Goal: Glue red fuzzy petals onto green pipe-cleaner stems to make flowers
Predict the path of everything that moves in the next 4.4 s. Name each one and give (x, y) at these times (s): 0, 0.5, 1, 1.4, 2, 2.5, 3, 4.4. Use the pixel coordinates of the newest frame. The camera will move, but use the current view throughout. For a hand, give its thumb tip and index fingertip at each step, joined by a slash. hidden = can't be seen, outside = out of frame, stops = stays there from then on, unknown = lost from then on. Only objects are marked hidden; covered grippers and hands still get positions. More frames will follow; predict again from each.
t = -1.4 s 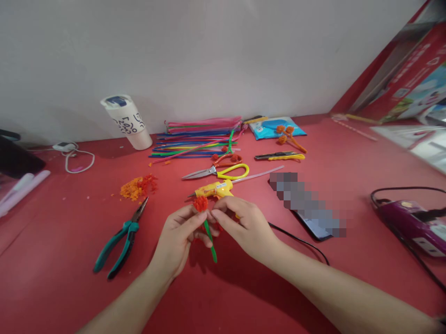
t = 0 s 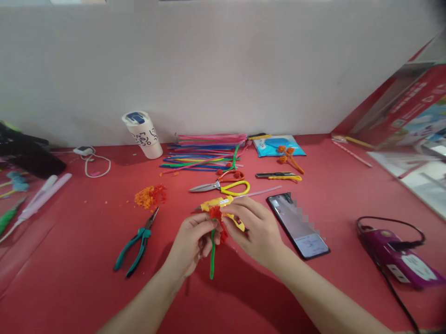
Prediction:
red fuzzy flower with green stem: (215, 217) (213, 218) (213, 217) (213, 214) (205, 206) (179, 195) (198, 196) (197, 201)
yellow hot glue gun: (220, 204) (220, 204) (220, 204) (220, 204) (220, 204) (221, 206) (220, 206) (246, 225)
left hand: (218, 221)/(219, 231) (215, 224)/(217, 232) (216, 224)/(217, 232) (214, 219)/(215, 227) (210, 212)/(212, 218) (183, 200)/(185, 203) (202, 202)/(203, 205) (199, 207)/(200, 213)
right hand: (228, 219)/(220, 217) (224, 216)/(217, 218) (225, 215)/(218, 217) (220, 215)/(220, 215) (236, 202)/(239, 210) (236, 202)/(240, 214) (232, 209)/(234, 211) (226, 225)/(226, 229)

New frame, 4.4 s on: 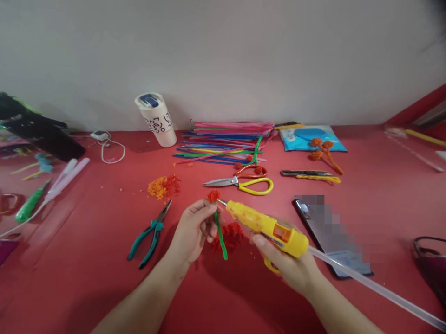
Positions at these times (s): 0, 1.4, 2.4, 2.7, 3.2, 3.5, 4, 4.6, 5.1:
red fuzzy flower with green stem: (214, 199) (214, 200) (214, 199) (213, 200) (213, 199) (200, 192) (205, 193) (200, 190) (204, 193)
yellow hot glue gun: (268, 230) (264, 229) (263, 230) (263, 231) (262, 230) (261, 221) (244, 194) (234, 200) (234, 200)
left hand: (216, 206)/(216, 213) (218, 206)/(214, 215) (218, 206)/(212, 216) (218, 206)/(214, 216) (218, 205)/(213, 216) (206, 198)/(206, 204) (208, 198)/(210, 202) (202, 196)/(205, 200) (207, 199)/(209, 205)
right hand: (249, 233)/(247, 236) (247, 232)/(252, 242) (246, 232)/(258, 246) (246, 234)/(255, 248) (245, 232)/(254, 246) (246, 227)/(252, 236) (247, 209)/(251, 212) (221, 227)/(222, 230) (224, 217)/(219, 219)

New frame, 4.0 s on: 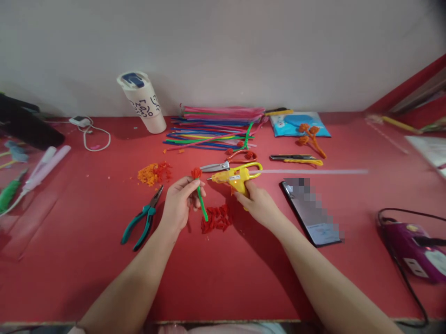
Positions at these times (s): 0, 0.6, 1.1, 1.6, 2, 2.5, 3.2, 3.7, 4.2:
red fuzzy flower with green stem: (197, 176) (191, 174) (195, 177) (215, 190) (221, 196) stops
yellow hot glue gun: (235, 177) (225, 182) stops
left hand: (199, 182)/(202, 186) (193, 179)/(197, 184) (198, 182)/(201, 188) (217, 195)/(212, 203) (222, 200)/(219, 208) (221, 201)/(220, 207) (221, 199)/(218, 206) (221, 200)/(217, 207) (221, 199)/(215, 208)
right hand: (237, 192)/(241, 195) (213, 209)/(214, 212) (215, 199)/(211, 202) (230, 192)/(232, 198) (232, 194)/(234, 200) (229, 195)/(229, 199) (231, 198)/(226, 195) (235, 195)/(227, 192) (235, 195)/(230, 198)

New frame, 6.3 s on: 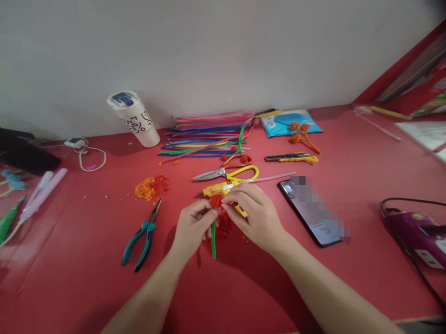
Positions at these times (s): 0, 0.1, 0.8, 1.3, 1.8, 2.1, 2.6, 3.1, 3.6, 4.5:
left hand: (217, 210)/(214, 218) (217, 210)/(213, 218) (217, 210)/(214, 217) (217, 208)/(219, 215) (214, 213)/(218, 220) (212, 213)/(218, 221) (213, 214)/(223, 220) (212, 214)/(218, 225) stops
right hand: (228, 203)/(224, 208) (228, 204)/(224, 208) (227, 205)/(223, 209) (233, 208)/(225, 209) (230, 208)/(225, 213) (230, 210)/(225, 214) (231, 216)/(226, 218) (230, 216)/(223, 220) (229, 215)/(223, 219) (230, 214)/(222, 216)

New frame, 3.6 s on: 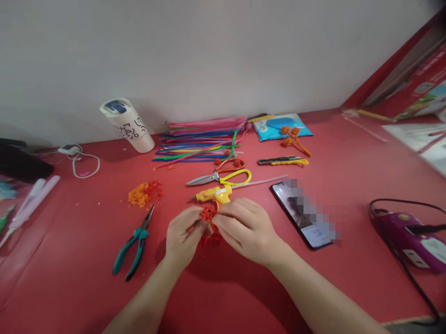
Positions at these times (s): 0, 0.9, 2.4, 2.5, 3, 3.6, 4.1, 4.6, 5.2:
red fuzzy flower with green stem: (208, 213) (208, 212) (208, 211) (208, 211) (204, 207) (195, 204) (189, 204) (195, 200) (196, 202)
yellow hot glue gun: (217, 194) (217, 194) (217, 194) (217, 194) (217, 194) (217, 188) (233, 177) (232, 183) (231, 191)
left hand: (204, 220)/(209, 232) (203, 219)/(208, 232) (202, 218)/(206, 228) (202, 218)/(206, 229) (200, 213)/(204, 219) (197, 209)/(197, 212) (191, 209)/(192, 212) (196, 206)/(196, 207) (197, 208)/(197, 208)
right hand: (218, 220)/(213, 224) (219, 220)/(212, 222) (219, 219)/(214, 220) (219, 218)/(214, 219) (222, 210)/(218, 208) (224, 196)/(230, 197) (228, 196)/(233, 188) (230, 204)/(229, 201) (230, 208)/(225, 201)

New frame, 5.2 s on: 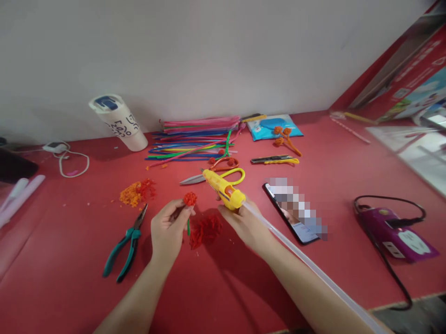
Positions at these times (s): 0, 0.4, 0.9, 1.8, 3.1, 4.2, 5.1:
red fuzzy flower with green stem: (190, 200) (186, 197) (183, 196) stops
yellow hot glue gun: (224, 189) (237, 199) (225, 214) (223, 215) (220, 216) (203, 199) (203, 199)
left hand: (190, 206)/(191, 207) (189, 203)/(190, 206) (185, 201)/(185, 209) stops
right hand: (224, 206)/(218, 200) (223, 209)/(220, 205) (216, 222)/(225, 231) (216, 222)/(221, 231) (213, 223)/(221, 230) (208, 229)/(208, 232) (200, 235)/(202, 240)

